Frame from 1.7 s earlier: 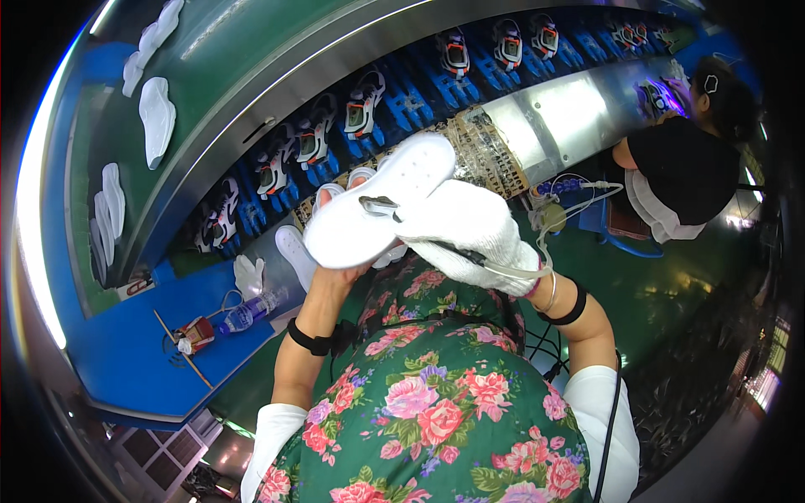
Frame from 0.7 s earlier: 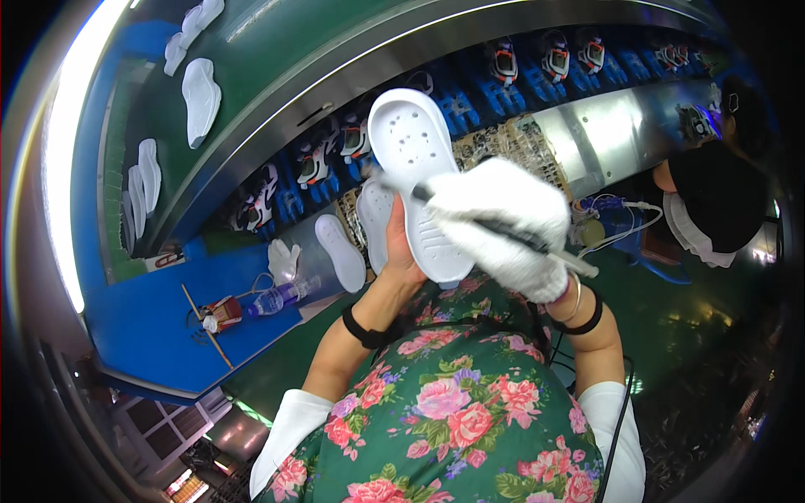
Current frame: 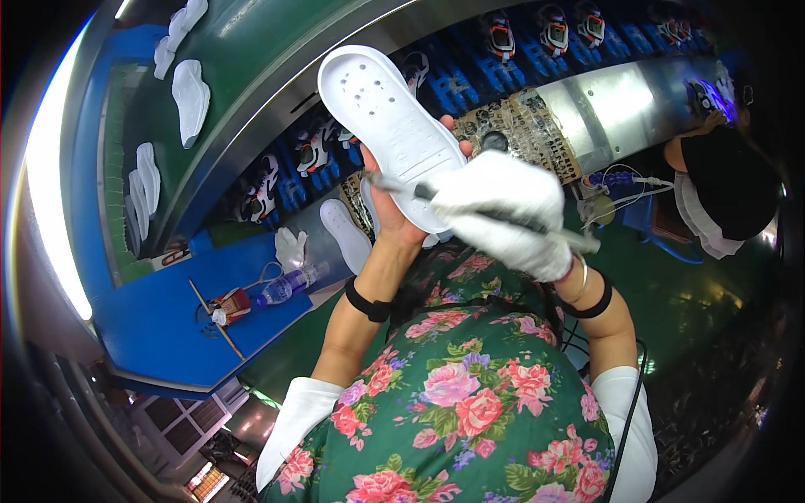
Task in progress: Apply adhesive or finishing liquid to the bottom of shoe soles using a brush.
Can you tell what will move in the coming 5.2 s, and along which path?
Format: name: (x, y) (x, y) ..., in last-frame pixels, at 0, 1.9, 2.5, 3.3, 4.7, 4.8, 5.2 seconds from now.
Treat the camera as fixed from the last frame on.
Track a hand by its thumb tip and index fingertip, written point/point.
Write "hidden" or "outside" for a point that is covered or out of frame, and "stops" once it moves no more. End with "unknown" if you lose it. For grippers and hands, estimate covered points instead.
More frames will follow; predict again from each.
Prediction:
black-handled glue brush with feed tube: (428, 192) (445, 252) (450, 222) (472, 221) (517, 151) (519, 149) (536, 159)
white shoe sole with blue-grey toe: (395, 138) (449, 143) (440, 125) (408, 144) hidden hidden hidden
left hand: (356, 143)/(429, 109) (393, 122)/(475, 126) (389, 112)/(472, 111) (356, 138)/(430, 123) outside outside outside
right hand: (455, 209)/(446, 189) (479, 275)/(463, 267) (469, 235)/(467, 223) (502, 228)/(496, 216) (535, 151)/(530, 139) (537, 151)/(533, 136) (553, 164)/(552, 150)

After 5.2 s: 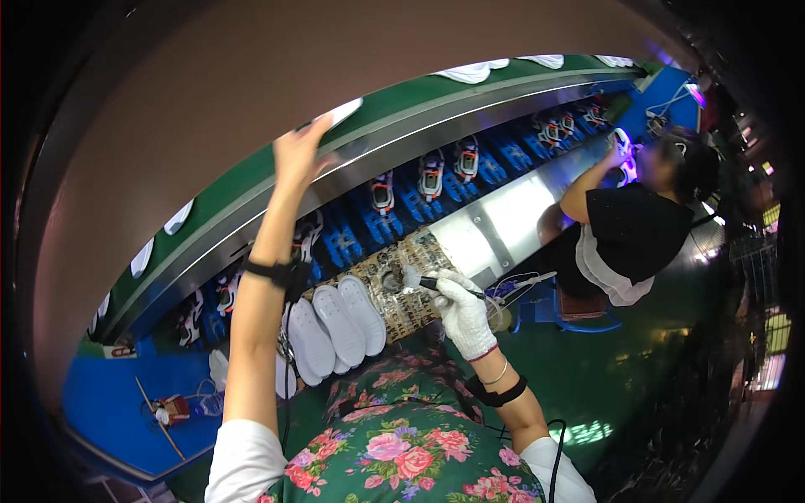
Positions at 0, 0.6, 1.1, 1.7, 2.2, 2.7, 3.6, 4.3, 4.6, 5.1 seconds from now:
black-handled glue brush with feed tube: (430, 283) (413, 279) (409, 278) (363, 288) (362, 294) (348, 296) (355, 321) (355, 348) (365, 344) (399, 292)
white shoe sole with blue-grey toe: (337, 114) (299, 145) (286, 263) (355, 313) (357, 318) (345, 307) (316, 291) (335, 293) (354, 299) (365, 308)
left hand: (326, 112)/(316, 117) (292, 185)/(266, 182) (301, 279)/(298, 263) (297, 303)/(369, 290) (307, 304)/(366, 283) (292, 299)/(350, 274) (275, 282)/(338, 274) (285, 267)/(355, 266) (314, 264)/(377, 283) (338, 294)/(367, 286)
right hand: (444, 284)/(442, 274) (429, 279)/(427, 271) (432, 278)/(428, 264) (381, 306)/(376, 286) (375, 318)/(368, 304) (367, 321)/(357, 311) (374, 350)/(363, 340) (375, 377)/(360, 370) (379, 369)/(370, 363) (400, 304)/(396, 293)

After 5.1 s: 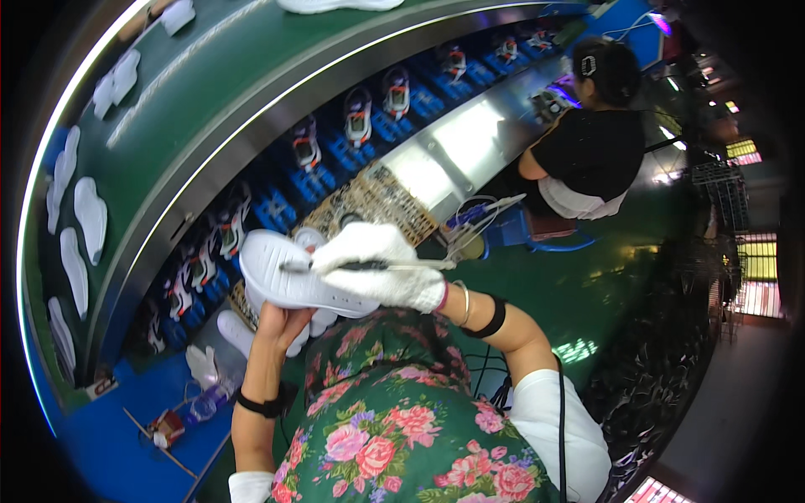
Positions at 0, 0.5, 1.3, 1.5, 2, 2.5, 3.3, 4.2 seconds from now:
black-handled glue brush with feed tube: (327, 265) (314, 275) (286, 249) (281, 267) (302, 248) (303, 282) (325, 321) (341, 328)
white shoe sole with blue-grey toe: (306, 279) (287, 263) (276, 272) (275, 263) (261, 248) (254, 240) (279, 243) (308, 244)
left hand: (273, 271)/(304, 253) (248, 287)/(285, 259) (263, 281)/(308, 248) (259, 274)/(304, 240) (235, 264)/(288, 216) (222, 254)/(289, 208) (233, 252)/(296, 214) (259, 245)/(325, 209)
right hand: (332, 277)/(323, 267) (333, 291)/(323, 276) (312, 275)/(297, 262) (311, 288)/(297, 276) (323, 271)/(312, 257) (331, 306)/(313, 295) (347, 324)/(340, 318) (360, 324)/(353, 315)

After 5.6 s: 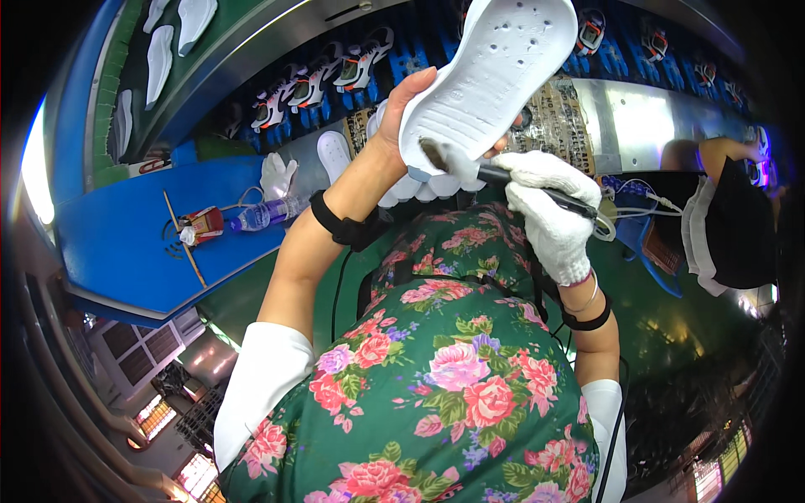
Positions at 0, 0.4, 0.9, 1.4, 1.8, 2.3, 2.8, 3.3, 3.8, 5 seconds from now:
black-handled glue brush with feed tube: (493, 174) (533, 173) (506, 160) (557, 165) (557, 159) (519, 134) (549, 117) (569, 123) (573, 124) (570, 132)
white shoe sole with blue-grey toe: (484, 83) (374, 40) outside stops
white shoe sole with blue-grey toe: hidden hidden hidden hidden hidden (178, 72) (311, 102) (406, 114) (421, 116) (408, 127)
left hand: (420, 63)/(507, 79) (299, 49)/(412, 21) outside unknown
right hand: (502, 198)/(502, 185) (548, 184)/(546, 167) (523, 165)/(522, 153) (572, 171)/(572, 159) (571, 166)/(571, 152) (538, 138)/(534, 123) (571, 128)/(568, 111) (589, 132)/(588, 117) (594, 134)/(592, 119) (590, 141)/(589, 127)

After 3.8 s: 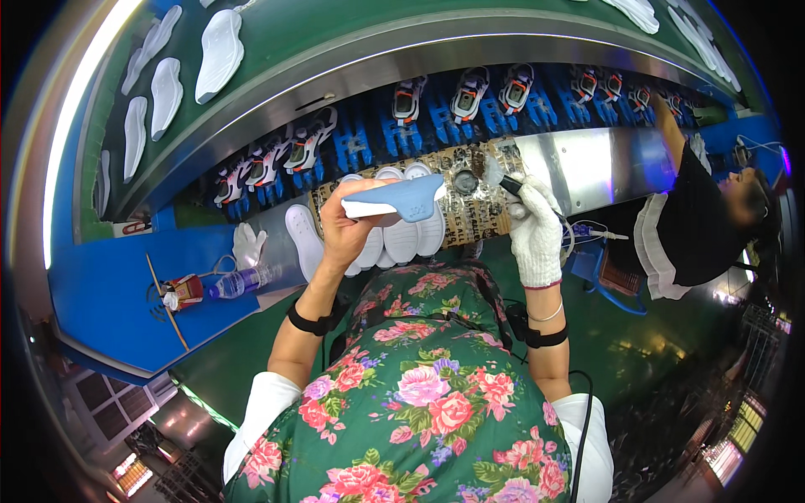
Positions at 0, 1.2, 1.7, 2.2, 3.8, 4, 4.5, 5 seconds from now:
black-handled glue brush with feed tube: (511, 185) (508, 192) (493, 202) (457, 180) (416, 235) (417, 230) (436, 233) (418, 258)
white shoe sole with blue-grey toe: (392, 201) (385, 211) (396, 192) (436, 200) (416, 192) (421, 181) (422, 175) (458, 189)
left hand: (387, 208)/(377, 183) (380, 214)/(358, 190) (390, 204)/(386, 171) (366, 173)/(450, 169) (342, 175)/(421, 166) (345, 161)/(429, 167) (337, 145)/(420, 153) (370, 130)/(454, 156)
right hand: (529, 190)/(526, 177) (525, 196)/(524, 184) (516, 210)/(513, 188) (473, 207)/(477, 183) (437, 267)/(430, 254) (431, 270)/(421, 255) (449, 266)/(446, 253) (436, 292)/(424, 285)

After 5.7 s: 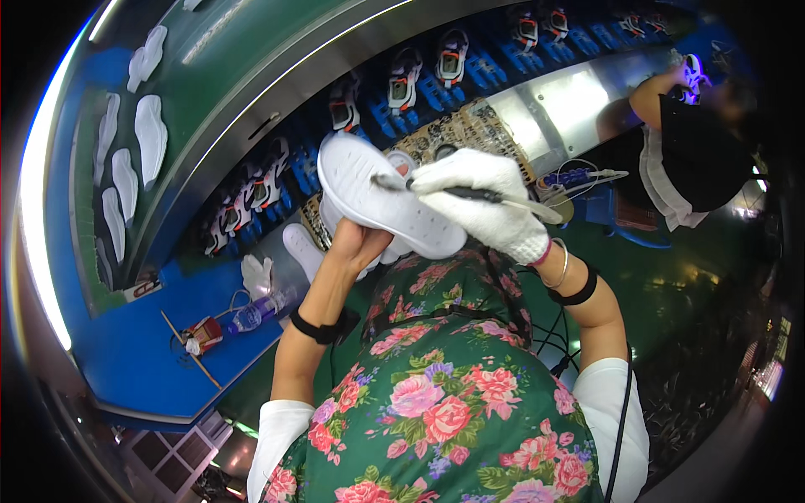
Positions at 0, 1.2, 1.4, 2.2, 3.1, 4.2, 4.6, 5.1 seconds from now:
black-handled glue brush with feed tube: (421, 186) (396, 159) (379, 187) (393, 214) (397, 269) (418, 189) (419, 193) (456, 172)
white shoe sole with blue-grey toe: (387, 199) (384, 185) (372, 175) (342, 150) (362, 146) (387, 146) (362, 149) (235, 61)
left hand: (368, 182)/(398, 168) (349, 193)/(400, 166) (343, 180)/(399, 153) (304, 159)/(368, 123) (303, 162)/(393, 128) (342, 144)/(402, 133) (309, 165)/(380, 135) (210, 73)/(257, 21)
right hand: (433, 198)/(426, 184) (421, 196)/(408, 177) (407, 214)/(395, 199) (415, 234)/(400, 218) (423, 272)/(415, 265) (438, 207)/(431, 194) (451, 191)/(439, 172) (474, 173)/(468, 161)

